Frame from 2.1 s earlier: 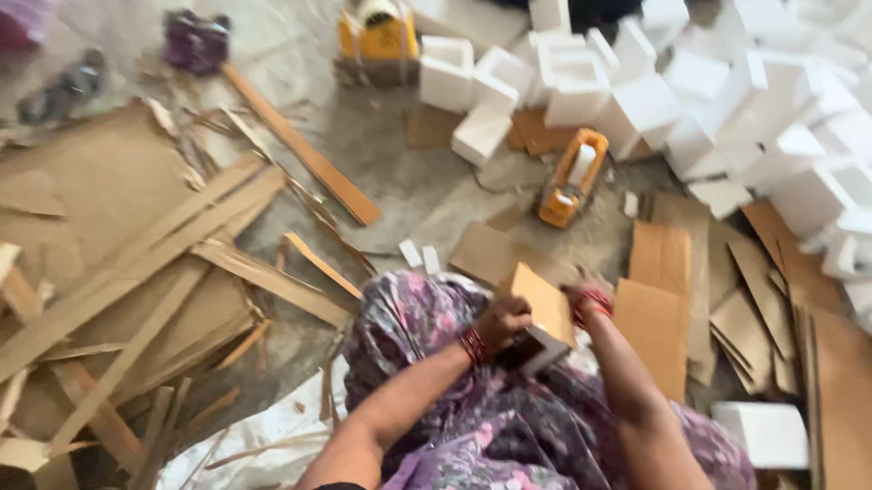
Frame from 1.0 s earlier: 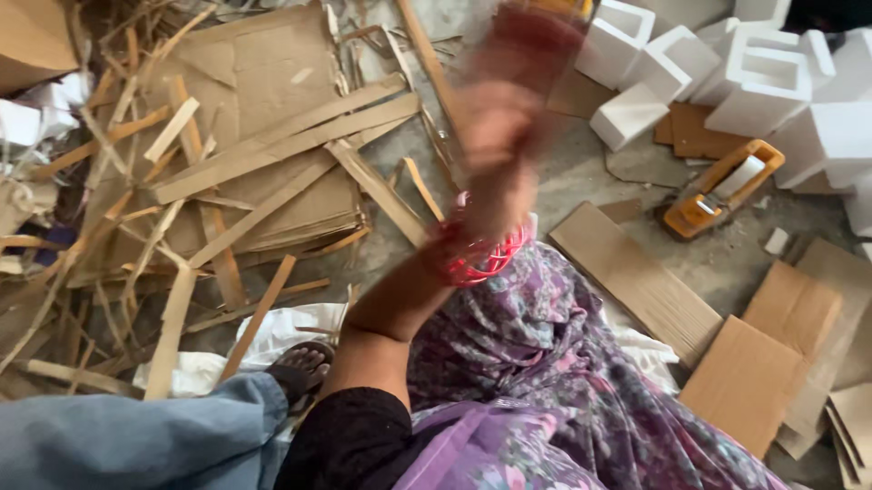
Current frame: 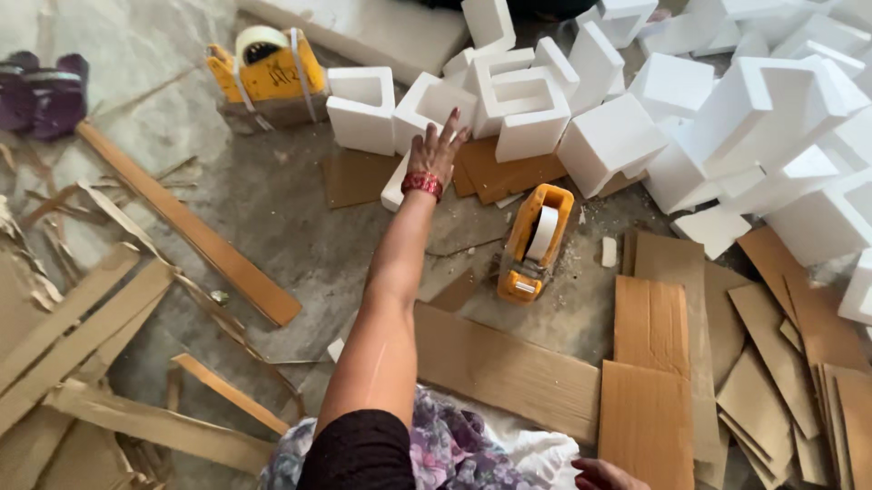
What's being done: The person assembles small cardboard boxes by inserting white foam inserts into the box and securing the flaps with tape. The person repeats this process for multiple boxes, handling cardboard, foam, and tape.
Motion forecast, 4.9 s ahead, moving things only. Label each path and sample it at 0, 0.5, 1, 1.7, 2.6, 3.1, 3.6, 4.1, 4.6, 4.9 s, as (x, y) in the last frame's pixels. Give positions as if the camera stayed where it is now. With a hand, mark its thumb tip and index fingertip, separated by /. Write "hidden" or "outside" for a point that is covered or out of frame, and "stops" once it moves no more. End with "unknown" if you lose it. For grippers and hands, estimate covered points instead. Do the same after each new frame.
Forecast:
U-shaped white foam insert: (433, 109) (484, 221) (504, 441) (504, 441) (581, 393) (570, 392) (532, 376) (490, 352) (482, 335) (497, 357)
long tan cardboard strip: (504, 367) (504, 367) (504, 367) (504, 367) (485, 368) (485, 365) (470, 357) (450, 357) (450, 349) (528, 379)
left hand: (440, 152)/(462, 129) (436, 252)/(433, 227) outside/(33, 436) outside (434, 336)/(419, 324) (434, 341)/(420, 317) (463, 342)/(461, 322) (475, 349)/(469, 333) (461, 333)/(443, 285) (478, 356)/(457, 296)
right hand: (570, 467)/(569, 451) (584, 424)/(591, 392) (478, 420)/(501, 355) (493, 349)/(500, 312) (531, 419)/(559, 383) (510, 369)/(538, 358) (474, 355)/(499, 339) (460, 326)/(474, 316) outside (556, 399)/(551, 388)

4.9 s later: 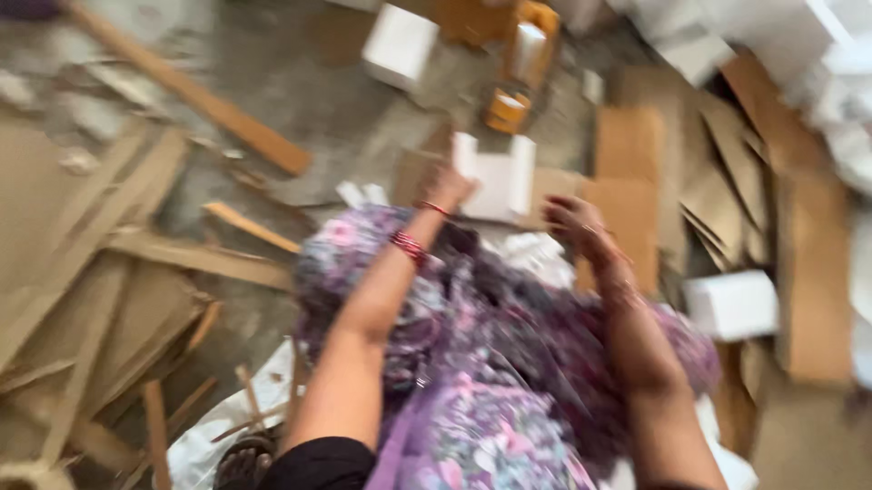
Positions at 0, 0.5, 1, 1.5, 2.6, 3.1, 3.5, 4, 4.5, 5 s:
U-shaped white foam insert: (495, 177) (490, 171) (486, 170) (479, 167) (484, 167) (482, 153) (478, 173) (501, 165) (494, 188) (500, 191)
long tan cardboard strip: (525, 195) (533, 184) (526, 187) (452, 197) (472, 208) (472, 196) (468, 196) (487, 204) (487, 226) (498, 229)
orange-brown cardboard sheet: (620, 231) (620, 231) (620, 231) (620, 231) (620, 231) (620, 231) (620, 231) (620, 231) (620, 231) (671, 238)
left hand: (477, 182)/(451, 127) (466, 183)/(460, 124) (466, 182)/(456, 123) (445, 194)/(441, 147) (466, 203)/(491, 134) (465, 190)/(485, 122) (469, 180)/(485, 129) (480, 199)/(500, 132) (464, 224)/(492, 158) (468, 230)/(493, 159)
right hand: (552, 206)/(547, 201) (571, 201)/(585, 197) (534, 176)/(535, 177) (509, 184)/(512, 147) (492, 153)/(502, 126) (502, 153)/(527, 103) (395, 209)/(366, 113) (539, 275)/(519, 243) (674, 257)/(686, 241) (637, 252)/(648, 245)

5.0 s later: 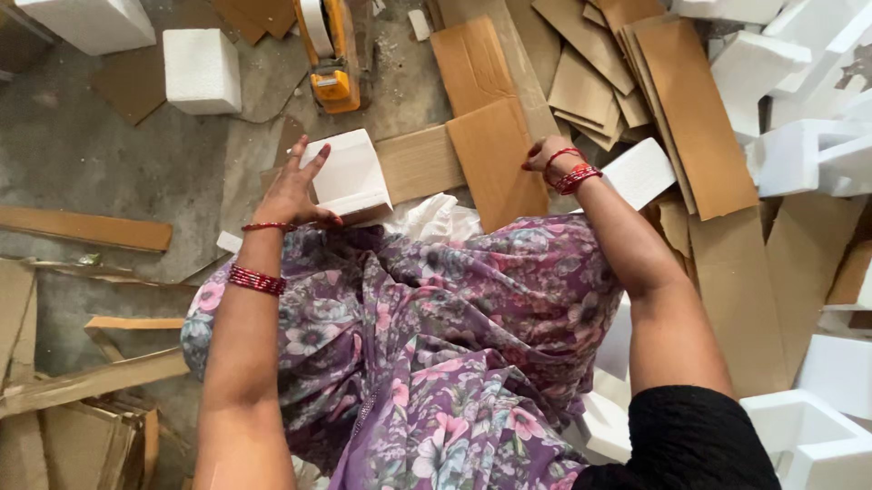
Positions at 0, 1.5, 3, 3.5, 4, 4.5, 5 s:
U-shaped white foam insert: (346, 176) (349, 174) hidden (354, 192) (340, 193) (340, 184) (348, 184)
long tan cardboard strip: (360, 216) (368, 218) hidden (351, 203) (337, 212) (339, 209) (344, 209)
orange-brown cardboard sheet: (497, 163) (460, 117) (276, 120) (288, 111) (303, 140) (289, 128) (301, 130)
left hand: (338, 227)/(327, 145) (343, 225)/(330, 145) (321, 155)/(300, 129) (311, 159)/(290, 118) (289, 137)/(281, 120) (316, 128)/(290, 112) (292, 130)/(288, 110)
right hand: (523, 170)/(531, 158) (495, 100)/(494, 99) (359, 147)/(365, 132) (375, 155)/(375, 151) (374, 153)/(383, 152) (382, 160)/(375, 159) (378, 153)/(371, 153)

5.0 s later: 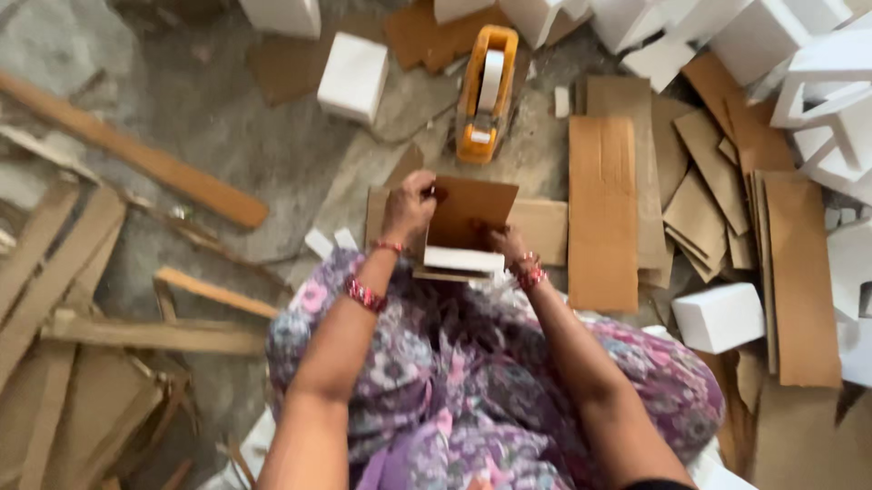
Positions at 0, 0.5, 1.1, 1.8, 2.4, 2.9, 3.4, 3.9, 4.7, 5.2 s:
U-shaped white foam insert: (461, 255) (465, 236) (469, 237) (455, 225) (457, 226) (455, 231) (466, 242) (459, 216) (463, 226) (455, 230)
orange-brown cardboard sheet: (469, 218) (463, 232) (469, 235) (454, 225) (456, 229) (455, 232) (462, 240) (458, 218) (462, 227) (455, 228)
left hand: (429, 193)/(431, 175) (447, 201)/(437, 197) (448, 202)/(458, 187) (433, 201)/(443, 180) (431, 197)/(449, 184) (443, 198)/(460, 188) (446, 210)/(453, 196) (448, 192)/(464, 179) (443, 195)/(461, 185) (438, 200)/(457, 186)
right hand: (481, 225)/(472, 221) (483, 213)/(472, 215) (460, 217)/(467, 213) (472, 214)/(474, 195) (477, 207)/(476, 179) (474, 200)/(476, 168) (490, 145)/(494, 157) (486, 226)/(484, 228) (483, 209)/(491, 199) (473, 146)/(470, 152)

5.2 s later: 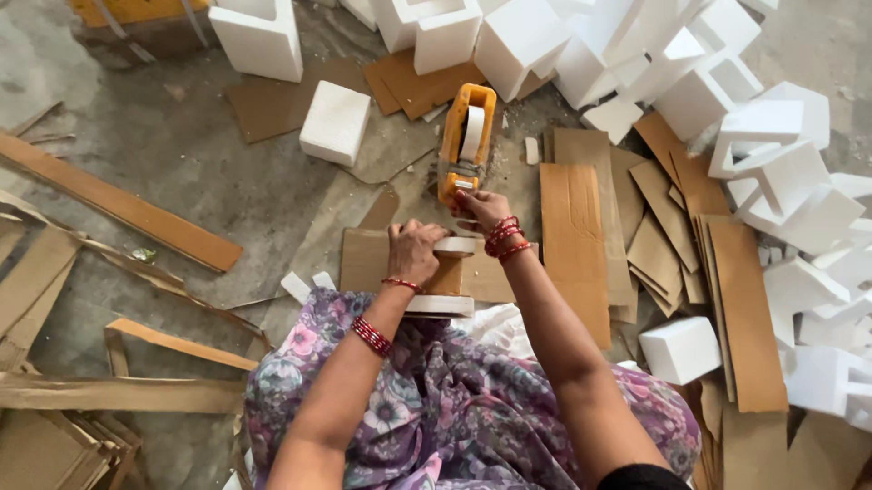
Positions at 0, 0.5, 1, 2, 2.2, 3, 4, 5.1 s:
U-shaped white foam insert: (446, 276) (449, 270) (445, 275) (475, 267) (469, 267) (476, 273) stops
long tan cardboard strip: (436, 317) (434, 310) (431, 317) (464, 341) (456, 342) (457, 344) stops
orange-brown cardboard sheet: (446, 275) (446, 269) (445, 275) (468, 267) (462, 267) (456, 270) (468, 277) (472, 278)
left hand: (429, 246)/(448, 233) (433, 240)/(446, 233) (429, 245)/(444, 235) (442, 237)/(454, 221) (444, 240)/(455, 222) (448, 245)/(464, 223) (452, 258)/(451, 234) (456, 259)/(460, 228)
right hand: (461, 192)/(456, 198) (462, 248)/(455, 238) (476, 224)/(471, 214) (472, 170)/(479, 177) (468, 172)/(473, 182) (460, 268)/(461, 275) (472, 199)/(468, 205) (484, 236)/(483, 226)

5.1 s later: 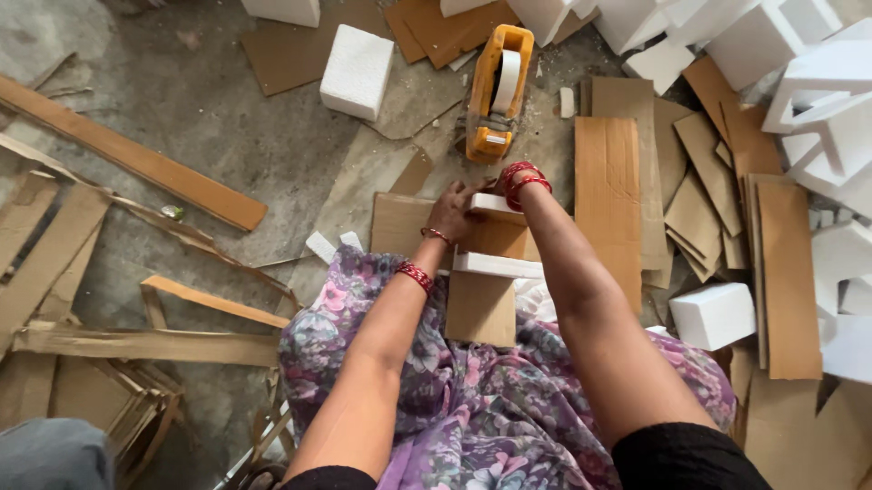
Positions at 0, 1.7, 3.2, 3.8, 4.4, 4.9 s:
U-shaped white foam insert: (500, 237) (487, 227) (470, 234) stops
long tan cardboard strip: (481, 306) (466, 267) (455, 273) stops
orange-brown cardboard sheet: (495, 237) (476, 241) (465, 235) stops
left hand: (479, 215)/(483, 183) (453, 224)/(455, 184) (456, 209)/(470, 186) (451, 210)/(473, 194) (445, 212)/(474, 197) (440, 214)/(475, 198)
right hand: (508, 195)/(507, 185) (539, 179)/(521, 141) (501, 125)/(507, 130) (500, 238)/(496, 240) (488, 230)/(496, 225) (491, 223)/(498, 204)

